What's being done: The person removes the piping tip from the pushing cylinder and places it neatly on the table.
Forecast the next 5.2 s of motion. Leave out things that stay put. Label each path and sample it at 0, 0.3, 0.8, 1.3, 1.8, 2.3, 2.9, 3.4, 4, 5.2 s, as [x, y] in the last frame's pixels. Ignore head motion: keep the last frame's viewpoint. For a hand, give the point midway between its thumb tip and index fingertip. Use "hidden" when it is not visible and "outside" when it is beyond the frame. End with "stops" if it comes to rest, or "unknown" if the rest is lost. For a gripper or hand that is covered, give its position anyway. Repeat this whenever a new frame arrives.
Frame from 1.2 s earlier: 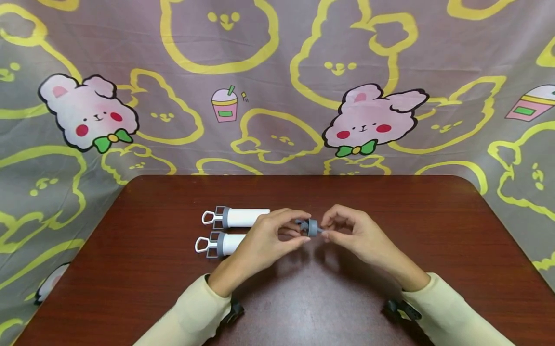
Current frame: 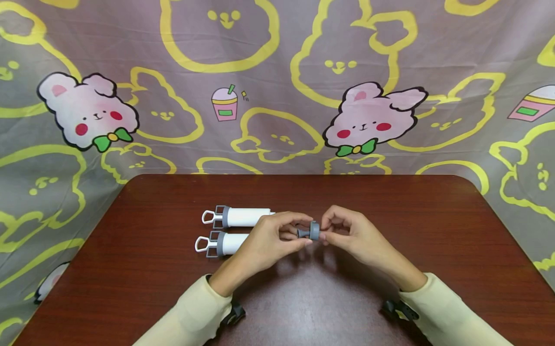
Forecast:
gray screw ring: [315, 231] [315, 231] [314, 231] [314, 230] [316, 230] [316, 230] [319, 229] [321, 230] [326, 230] [340, 233]
left hand: [312, 232] [312, 232] [311, 233] [311, 232] [313, 233] [312, 232] [309, 232] [306, 231] [303, 231] [301, 240]
right hand: [321, 234] [322, 235] [323, 234] [318, 232] [315, 234] [316, 233] [319, 231] [321, 231] [326, 231] [340, 233]

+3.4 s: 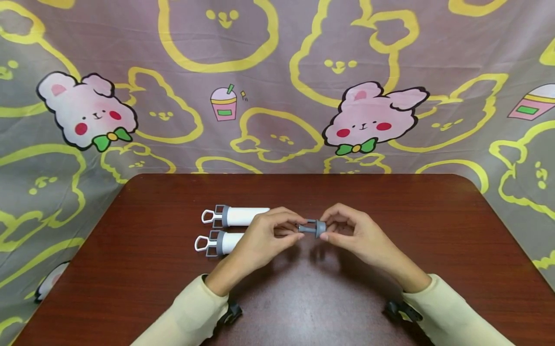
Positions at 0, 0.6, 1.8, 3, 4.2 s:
gray piping tip: [308, 229] [308, 229] [305, 237] [305, 240] [306, 242]
gray screw ring: [320, 229] [325, 229] [340, 232] [339, 238] [340, 240]
left hand: [305, 230] [302, 230] [301, 239] [301, 241] [301, 244]
right hand: [321, 230] [325, 230] [339, 232] [339, 238] [339, 242]

